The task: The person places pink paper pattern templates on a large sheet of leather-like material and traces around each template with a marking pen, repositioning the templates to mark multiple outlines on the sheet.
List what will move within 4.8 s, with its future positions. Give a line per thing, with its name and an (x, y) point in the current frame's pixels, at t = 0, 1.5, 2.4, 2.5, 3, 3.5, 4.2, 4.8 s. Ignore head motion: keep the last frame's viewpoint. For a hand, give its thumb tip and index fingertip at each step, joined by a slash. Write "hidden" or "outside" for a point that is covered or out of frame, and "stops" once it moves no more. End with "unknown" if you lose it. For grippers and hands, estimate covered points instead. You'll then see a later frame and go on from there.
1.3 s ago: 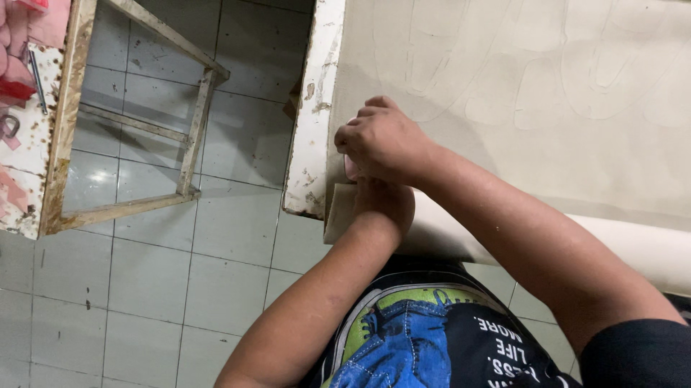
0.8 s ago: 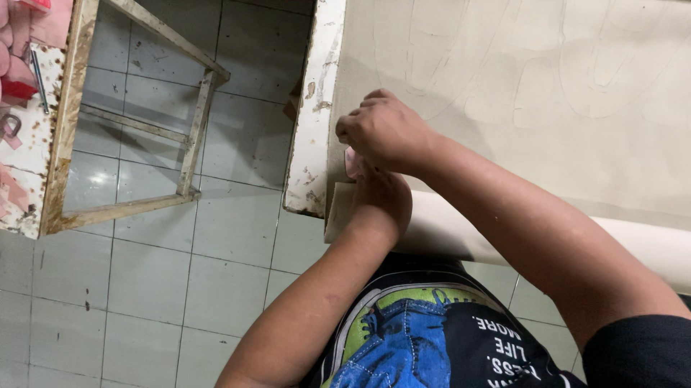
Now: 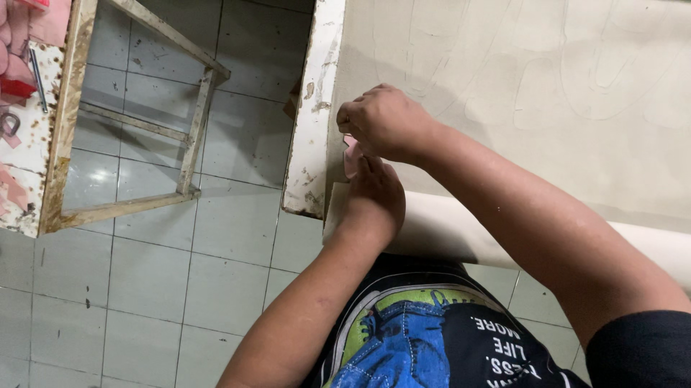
thin yellow marking pen: hidden (390, 128) (375, 145) hidden hidden hidden hidden hidden
left hand: (388, 193)/(375, 162) (354, 155)/(362, 141) (344, 156)/(351, 139) (343, 155)/(349, 139) (344, 160)/(348, 142) (346, 162)/(350, 143) (354, 153)/(352, 144) (385, 187)/(382, 160)
right hand: (346, 132)/(349, 127) (392, 131)/(392, 127) (380, 151)/(380, 146) (376, 158)/(374, 151) (363, 189)/(354, 178) (355, 194)/(346, 182) (376, 157)/(379, 150) (334, 150)/(336, 149)

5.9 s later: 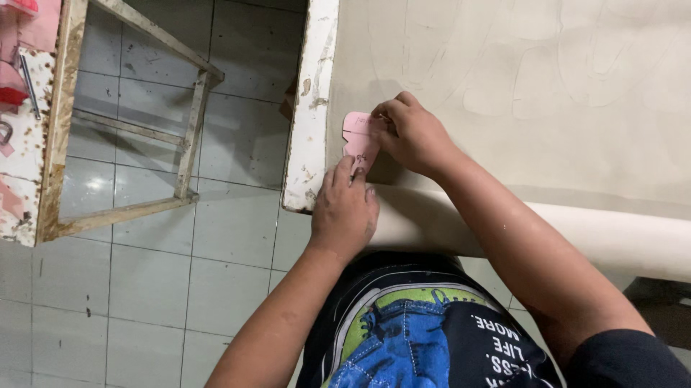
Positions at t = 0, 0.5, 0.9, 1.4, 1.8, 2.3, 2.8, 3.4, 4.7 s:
pink paper pattern template: (362, 140) (371, 163) (448, 124) (410, 154) (409, 154) (409, 154) (408, 157) (404, 158) (402, 157)
left hand: (371, 194)/(360, 170) (368, 199)/(364, 190) (372, 201)/(363, 206) (374, 183)/(365, 166) (364, 189)/(359, 188) (367, 193)/(353, 195) (382, 183)/(383, 171) (380, 185)/(382, 166) (377, 183)/(384, 161)
right hand: (377, 130)/(379, 117) (376, 174)/(393, 141) (443, 145)/(449, 132) (431, 177)/(439, 132) (424, 185)/(438, 128) (417, 179)/(434, 132) (423, 180)/(428, 161) (422, 186)/(421, 153) (414, 185)/(424, 162)

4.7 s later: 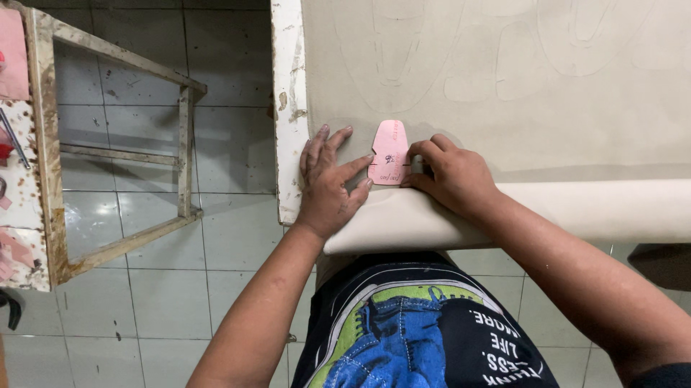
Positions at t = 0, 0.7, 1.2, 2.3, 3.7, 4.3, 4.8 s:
left hand: (368, 184)/(372, 162) (372, 183)/(373, 161) (386, 180)/(388, 172) (438, 212)/(401, 199) (438, 208)/(394, 168) (434, 205)/(396, 160) (400, 192)/(391, 178)
right hand: (405, 180)/(413, 155) (405, 183)/(411, 145) (410, 182)/(411, 145) (375, 172)/(375, 166) (386, 153)/(384, 148) (384, 131)/(386, 127) (397, 116)/(399, 113)

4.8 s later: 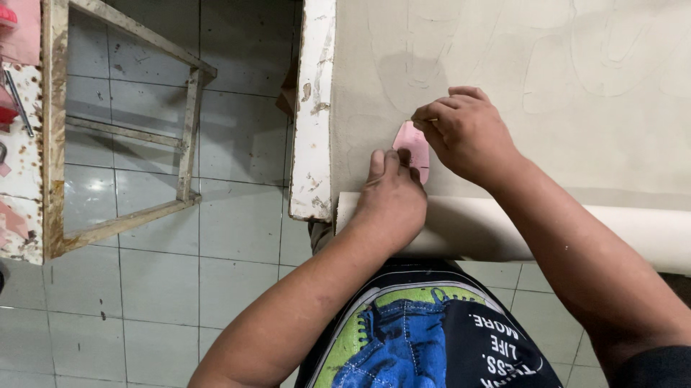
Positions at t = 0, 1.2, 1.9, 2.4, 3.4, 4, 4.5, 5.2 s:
pink paper pattern template: (412, 149) (415, 154) (413, 154) (413, 153) (414, 148) (411, 153) (415, 157) (341, 132)
thin yellow marking pen: hidden (444, 172) (442, 174) (419, 190) (406, 167) hidden hidden (476, 162)
left hand: (411, 198)/(403, 184) (399, 163)/(413, 154) (403, 168)/(401, 165) (402, 170)/(403, 167) (402, 185)/(401, 158) (404, 184)/(409, 130) (402, 183)/(402, 118) (344, 144)/(328, 139)
right hand: (417, 122)/(420, 120) (449, 182)/(445, 175) (449, 189)/(446, 182) (419, 206)/(420, 198) (409, 174)/(411, 168) (421, 155)/(420, 149) (428, 140)/(435, 124) (491, 120)/(469, 146)

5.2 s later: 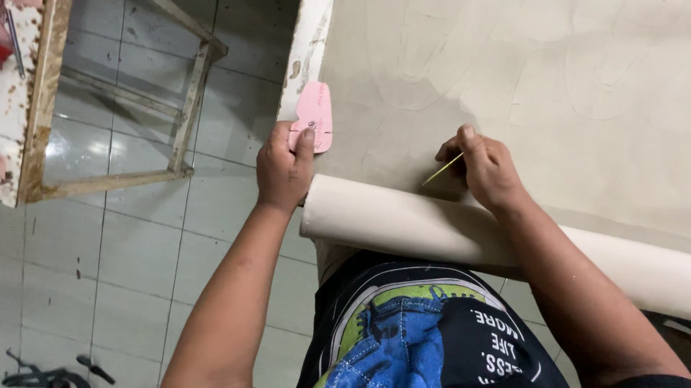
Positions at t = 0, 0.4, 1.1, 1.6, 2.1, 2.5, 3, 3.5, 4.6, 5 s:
pink paper pattern template: (312, 117) (313, 116) (293, 108) (288, 101) (328, 94) (292, 86) (292, 86) (292, 86) (306, 97) (301, 97)
thin yellow marking pen: (444, 168) (425, 159) (396, 159) (403, 134) (456, 163) (448, 159) (427, 189) (443, 184) (382, 165) (376, 169)
left hand: (312, 129)/(299, 123) (310, 132)/(294, 124) (290, 126)/(276, 118) (294, 123)/(273, 107) (314, 111)/(318, 77) (312, 90)/(315, 34) (271, 111)/(379, 76) (254, 107)/(357, 73) (312, 153)/(300, 109) (308, 153)/(295, 111)
right hand: (462, 127)/(440, 151) (408, 165)/(406, 156) (382, 161)/(383, 155) (387, 144)/(389, 140) (436, 169)/(438, 161) (426, 165)/(430, 156) (391, 181)/(400, 177) (410, 193)/(422, 184) (367, 168)/(369, 159) (361, 172)/(366, 166)

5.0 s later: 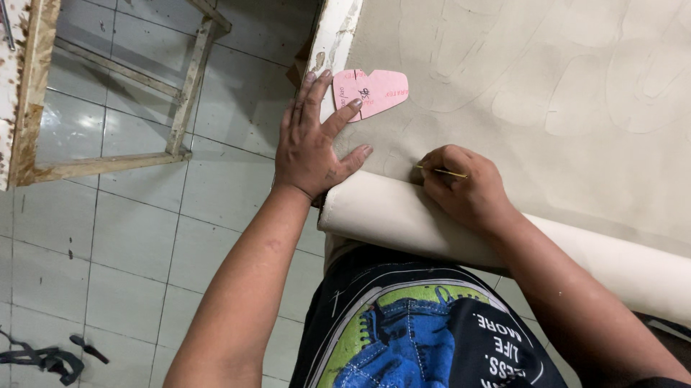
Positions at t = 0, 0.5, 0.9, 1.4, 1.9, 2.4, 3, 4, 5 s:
pink paper pattern template: (369, 94) (368, 94) (369, 92) (371, 81) (369, 81) (367, 81) (368, 80) (364, 78) (372, 80)
thin yellow marking pen: (442, 171) (439, 174) (468, 158) (425, 158) (423, 143) (414, 133) (406, 131) (510, 177) (534, 231)
left hand: (367, 151)/(358, 106) (353, 137)/(348, 95) (350, 134)/(346, 82) (355, 106)/(355, 71) (359, 116)/(360, 70) (358, 116)/(354, 69) (352, 107)/(343, 63) (347, 107)/(340, 62) (344, 99)/(355, 85)
right hand: (425, 174)/(431, 168) (423, 174)/(426, 167) (445, 162)/(446, 158) (407, 162)/(407, 154) (406, 147)/(404, 141) (399, 137)/(403, 127) (387, 134)/(391, 128) (485, 171)/(484, 170) (531, 222)/(509, 218)

